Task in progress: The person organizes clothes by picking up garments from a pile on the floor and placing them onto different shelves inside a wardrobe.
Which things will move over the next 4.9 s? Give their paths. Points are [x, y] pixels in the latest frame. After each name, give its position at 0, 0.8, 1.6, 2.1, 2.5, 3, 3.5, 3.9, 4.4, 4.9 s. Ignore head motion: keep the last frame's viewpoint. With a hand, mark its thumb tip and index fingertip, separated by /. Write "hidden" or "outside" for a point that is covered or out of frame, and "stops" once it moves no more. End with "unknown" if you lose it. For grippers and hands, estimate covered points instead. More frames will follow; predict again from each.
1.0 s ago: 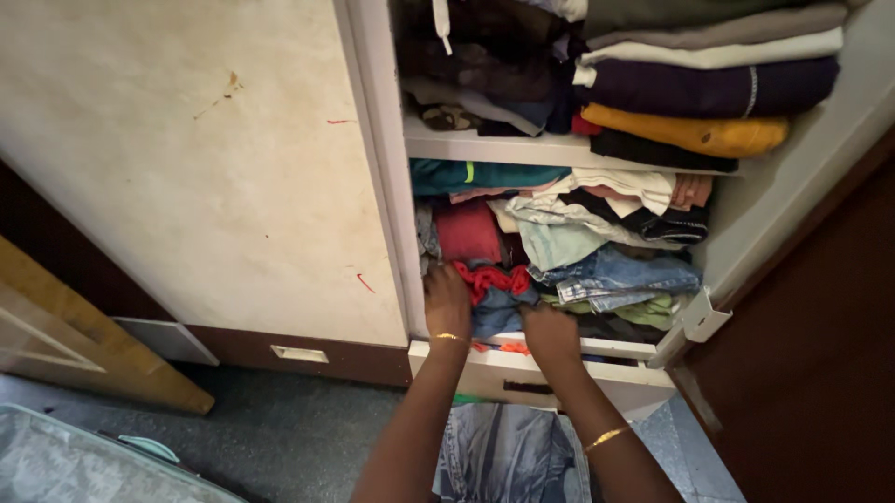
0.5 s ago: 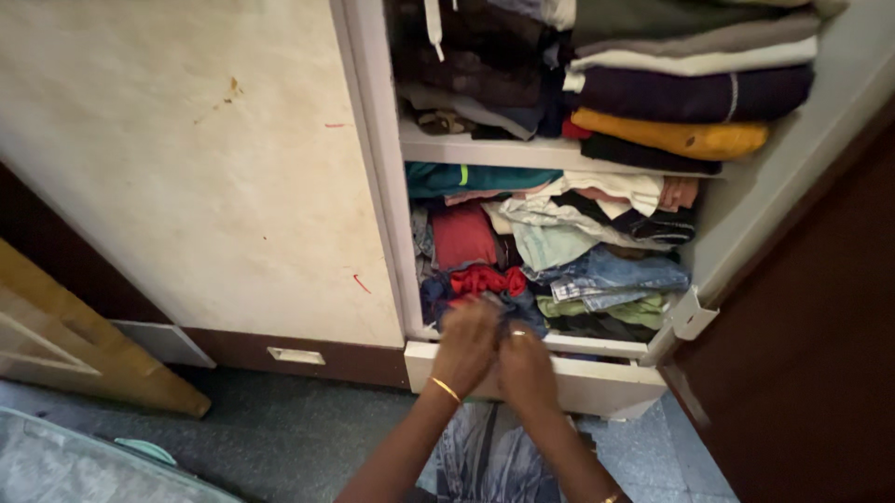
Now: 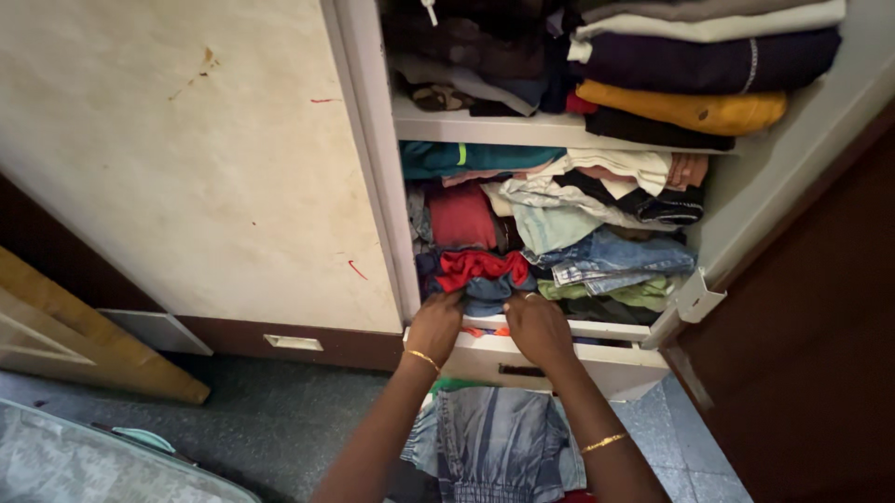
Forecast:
left hand: [458, 318]/[457, 312] [462, 320]/[462, 310] [449, 279]/[457, 250] [459, 287]/[458, 267] [456, 300]/[458, 272] [452, 309]/[456, 275] [451, 290]/[460, 259] [456, 272]/[456, 250] [441, 312]/[453, 277] [409, 393]/[421, 345]
right hand: [508, 309]/[511, 308] [506, 340]/[502, 314] [490, 299]/[498, 263] [492, 300]/[502, 268] [489, 302]/[504, 269] [508, 294]/[504, 271] [486, 308]/[508, 271] [493, 298]/[508, 265] [494, 307]/[507, 276] [491, 342]/[508, 312]

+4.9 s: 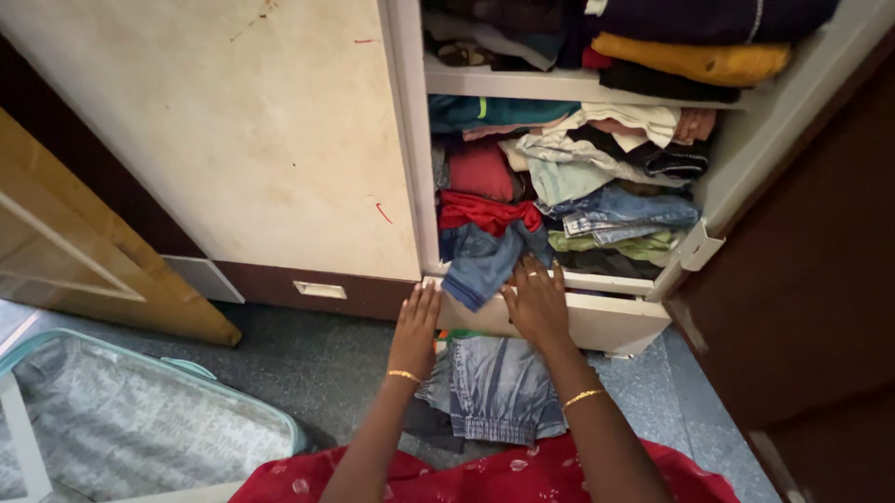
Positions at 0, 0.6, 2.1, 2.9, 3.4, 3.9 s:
left hand: [426, 334]/[438, 289] [449, 355]/[460, 313] [445, 334]/[441, 299] [383, 316]/[426, 302] [415, 353]/[441, 352] [456, 385]/[457, 381]
right hand: [502, 287]/[518, 261] [471, 306]/[480, 288] [442, 250]/[453, 231] [459, 288]/[440, 256] [460, 384]/[470, 346] [466, 446]/[483, 388]

